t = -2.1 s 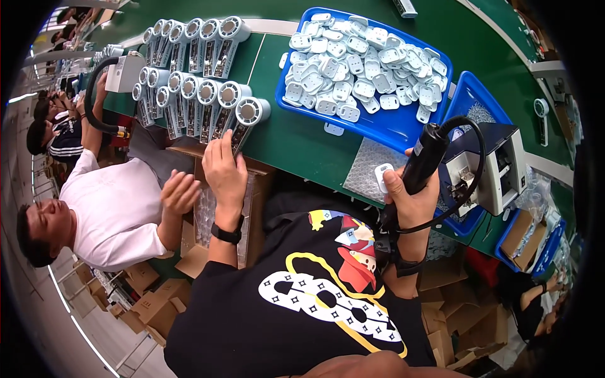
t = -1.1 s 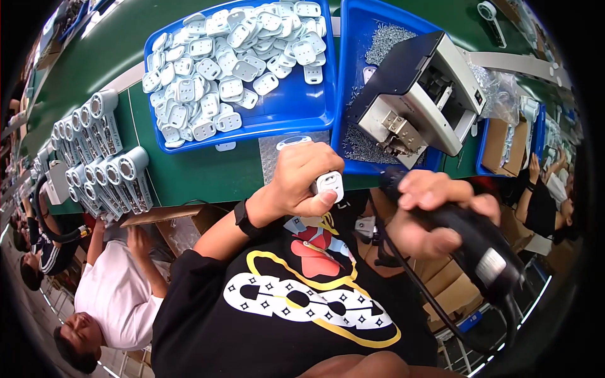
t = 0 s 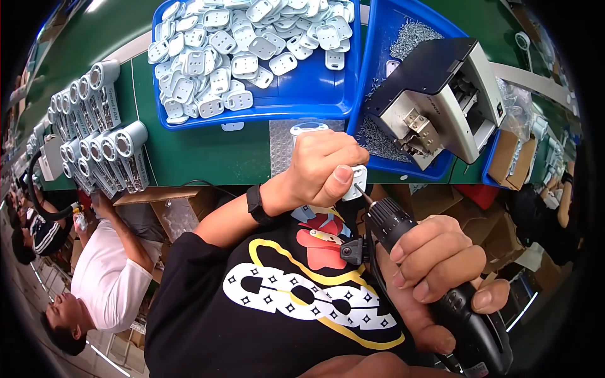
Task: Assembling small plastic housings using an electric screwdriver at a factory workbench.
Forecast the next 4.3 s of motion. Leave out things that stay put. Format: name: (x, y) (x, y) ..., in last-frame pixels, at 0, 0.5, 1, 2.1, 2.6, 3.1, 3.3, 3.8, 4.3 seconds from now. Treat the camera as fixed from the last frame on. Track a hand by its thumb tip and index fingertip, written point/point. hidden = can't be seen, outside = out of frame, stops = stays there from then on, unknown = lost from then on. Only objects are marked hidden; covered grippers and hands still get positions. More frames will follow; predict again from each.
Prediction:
black electric screwdriver: (440, 279) (483, 238) (455, 278) (352, 59) (270, 44) (329, 153) (365, 183) (489, 254) (484, 259)
pale blue handheld fan housing: (326, 153) (327, 154) (327, 155) hidden (517, 33) stops
pale blue handheld fan housing: (132, 153) (132, 153) (132, 153) (132, 153) (132, 153) (159, 192) (269, 198) (320, 167) (324, 163)
small white plastic end cap: hidden hidden hidden hidden hidden (285, 196) (308, 212) (338, 186) (349, 185)
right hand: (428, 367)/(490, 298) (499, 257)/(528, 204) (471, 343)/(510, 273) (326, 93)/(372, 54) (285, 64)/(285, 29) (274, 204)/(294, 111) (295, 226)/(329, 139) (478, 271)/(503, 202) (494, 319)/(534, 246)

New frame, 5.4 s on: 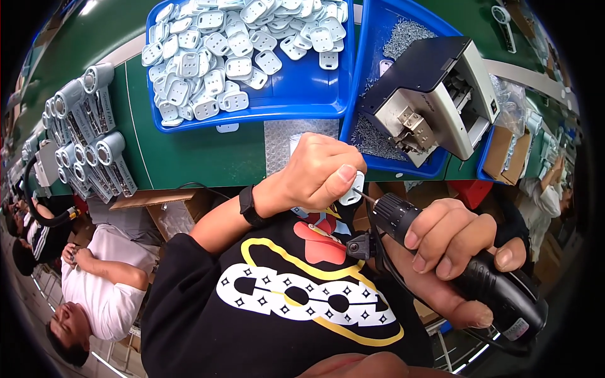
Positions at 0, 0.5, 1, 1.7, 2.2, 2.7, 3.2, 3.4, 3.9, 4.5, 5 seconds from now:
black electric screwdriver: (458, 260) (485, 226) (470, 265) (471, 255) (257, 43) (331, 90) (361, 177) (415, 166) (475, 260) (449, 277) (488, 188)
pale blue handheld fan housing: hidden (326, 163) (325, 164) (297, 128) outside outside stops
pale blue handheld fan housing: hidden hidden (119, 171) (119, 171) (119, 171) (130, 157) (289, 171) (315, 155) (324, 159) (321, 160) (326, 157)
small white plastic end cap: hidden hidden hidden hidden hidden (288, 125) (314, 203) (338, 182) (349, 186) (353, 188) (354, 184)
right hand: (458, 353)/(505, 265) (493, 273)/(519, 205) (482, 351)/(521, 261) (498, 323)/(528, 244) (266, 66)/(281, 30) (275, 112)/(317, 62) (311, 203)/(354, 145) (367, 172)/(413, 143) (480, 274)/(511, 233) (430, 324)/(495, 276) (485, 177)/(501, 157)

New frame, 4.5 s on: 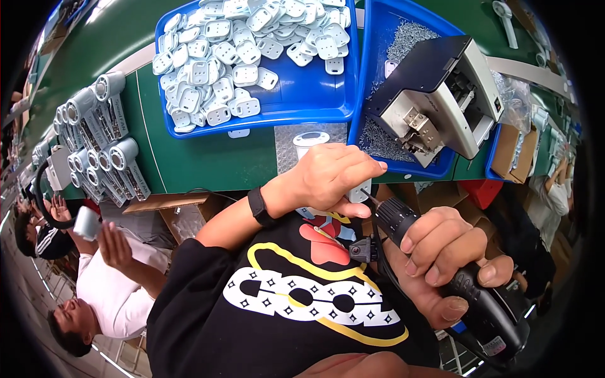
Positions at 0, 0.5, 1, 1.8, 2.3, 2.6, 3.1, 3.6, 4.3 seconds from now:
black electric screwdriver: (452, 274) (491, 185) (452, 276) (375, 50) (346, 22) (326, 101) (371, 169) (445, 204) (452, 261)
pale blue handheld fan housing: (329, 163) (333, 160) (330, 161) (289, 52) outside stops
pale blue handheld fan housing: hidden (142, 163) (142, 163) (142, 163) (142, 163) (145, 162) (236, 201) (313, 159) (317, 160)
small white plastic end cap: hidden hidden hidden hidden hidden (293, 128) (327, 207) (332, 180) (346, 184)
left hand: (371, 217)/(381, 167) (367, 221)/(379, 161) (364, 224)/(378, 161) outside (155, 156)/(122, 154) (158, 181)/(134, 177) (276, 229)/(229, 170) (343, 192)/(344, 163) (345, 175)/(354, 165)
right hand: (433, 321)/(498, 273) (487, 174)/(503, 154) (443, 322)/(496, 272) (345, 77)/(379, 58) (328, 46)/(360, 24) (286, 126)/(315, 80) (325, 217)/(339, 146) (386, 192)/(425, 161) (473, 329)/(511, 271)

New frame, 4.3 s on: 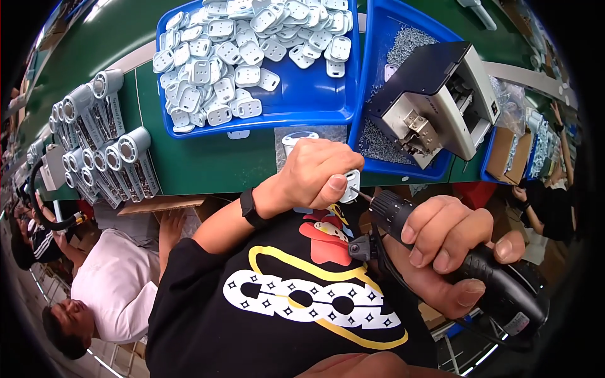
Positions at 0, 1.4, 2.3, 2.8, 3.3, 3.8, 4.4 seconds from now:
black electric screwdriver: (458, 255) (457, 266) (260, 63) (341, 156) (469, 232) (459, 278) (456, 279)
pale blue handheld fan housing: (320, 161) (319, 162) outside stops
pale blue handheld fan housing: (139, 160) (139, 160) (139, 160) (188, 198) (315, 173) (321, 170) (320, 170)
small white plastic end cap: hidden hidden hidden (291, 198) (336, 188) (347, 190) (350, 191)
left hand: (349, 175)/(356, 167) (360, 173)/(362, 168) (120, 131)/(98, 135) (186, 213)/(186, 166) (345, 199)/(347, 177) (347, 176)/(350, 178) (351, 177)/(351, 178)
right hand: (481, 319)/(515, 262) (463, 303)/(495, 259) (276, 80)/(271, 46) (289, 197)/(303, 127) (445, 213)/(483, 193) (478, 311)/(521, 270) (463, 326)/(511, 280)

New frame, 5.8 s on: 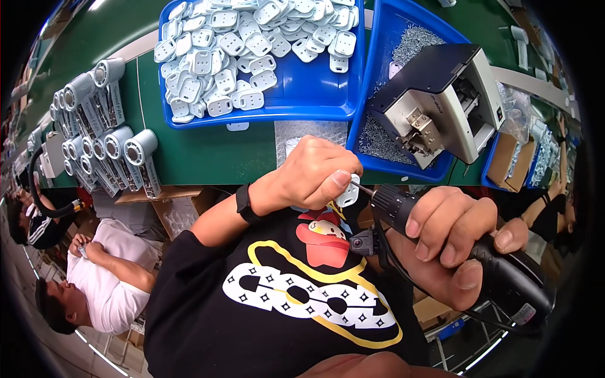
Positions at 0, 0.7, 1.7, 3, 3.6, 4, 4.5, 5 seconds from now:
black electric screwdriver: (463, 248) (475, 200) (256, 73) (482, 238) (466, 265) (467, 251) (493, 188) (464, 251)
pale blue handheld fan housing: (319, 165) (248, 15) (491, 27) stops
pale blue handheld fan housing: (144, 161) (144, 161) (146, 156) (333, 160) (337, 161) stops
left hand: (350, 174)/(349, 178) (352, 18)/(321, 21) (160, 172)/(139, 164) (357, 189)/(362, 164) (362, 204)/(366, 171) stops
right hand: (470, 287)/(506, 241) (426, 163)/(471, 127) (271, 72)/(252, 50) (490, 239)/(518, 209) (469, 311)/(519, 263) (467, 295)/(507, 251) (488, 165)/(511, 152) (470, 297)/(512, 242)

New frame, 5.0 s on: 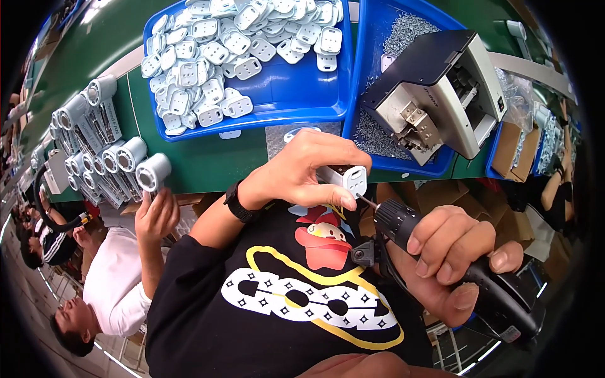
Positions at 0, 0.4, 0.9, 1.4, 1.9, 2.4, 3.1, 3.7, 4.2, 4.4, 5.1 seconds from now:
black electric screwdriver: (458, 265) (493, 189) (489, 234) (459, 282) (452, 273) (447, 285) (437, 275) (465, 298) (299, 63) (237, 43) (301, 150)
pale blue handheld fan housing: (328, 167) (328, 167) (328, 167) (327, 167) (330, 164) (327, 166) (330, 170) (311, 196) outside outside outside
pale blue handheld fan housing: (153, 177) (153, 177) (153, 177) (153, 177) (153, 177) (153, 177) (153, 177) (153, 177) (153, 177) (155, 181) (164, 204)
small white plastic end cap: (354, 180) (354, 180) (355, 180) (352, 179) (358, 176) (354, 179) (357, 182) (343, 238) hidden hidden hidden
left hand: (355, 213)/(363, 170) (355, 209)/(365, 168) (354, 212)/(365, 171) (353, 211)/(364, 168) (360, 215)/(364, 165) (355, 215)/(361, 167) (356, 218)/(363, 172) (335, 285)/(358, 218) outside outside (168, 216)/(132, 196)
right hand: (462, 315)/(512, 255) (491, 169)/(507, 146) (501, 231)/(534, 204) (477, 325)/(512, 284) (463, 314)/(510, 266) (449, 364)/(520, 304) (446, 354)/(487, 300) (477, 354)/(524, 305) (294, 103)/(316, 56) (255, 68)/(257, 29) (254, 215)/(274, 109)

